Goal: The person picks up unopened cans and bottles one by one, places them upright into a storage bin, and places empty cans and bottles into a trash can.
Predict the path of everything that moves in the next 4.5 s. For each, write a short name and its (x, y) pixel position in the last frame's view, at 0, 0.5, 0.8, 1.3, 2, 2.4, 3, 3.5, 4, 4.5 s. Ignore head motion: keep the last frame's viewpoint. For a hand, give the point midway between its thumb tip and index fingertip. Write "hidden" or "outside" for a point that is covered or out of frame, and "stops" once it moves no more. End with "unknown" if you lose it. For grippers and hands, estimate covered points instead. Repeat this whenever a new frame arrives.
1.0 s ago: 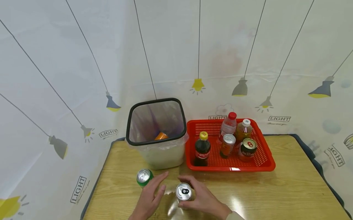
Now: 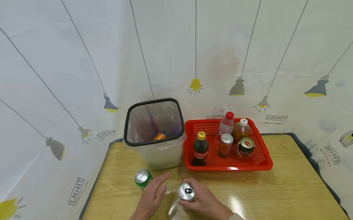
tall silver can with black tab: (186, 194) (200, 190) (211, 186) (225, 182) (250, 166) (259, 151) (255, 149) (253, 151) stops
left hand: (168, 176) (176, 174) (183, 172) (196, 173) (197, 172) unknown
right hand: (181, 188) (193, 184) (204, 180) (218, 175) (246, 156) (256, 143) (252, 140) (250, 142) (249, 143) (247, 146)

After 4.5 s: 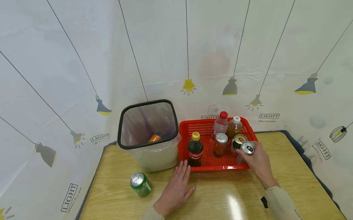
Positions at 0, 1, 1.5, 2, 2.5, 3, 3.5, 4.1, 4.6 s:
left hand: (192, 173) (192, 173) (188, 173) (170, 170) (149, 169) (141, 170) (139, 172) (143, 173) (144, 174)
right hand: (241, 145) (243, 144) (250, 144) (254, 146) (254, 152) (253, 158) stops

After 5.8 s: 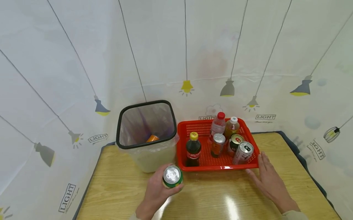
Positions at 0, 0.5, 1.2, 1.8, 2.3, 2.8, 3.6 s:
green soda can: (173, 177) (202, 168) (224, 153) (228, 150) (221, 152) stops
left hand: (179, 172) (208, 163) (227, 148) (230, 145) (223, 149) (223, 152) (222, 148)

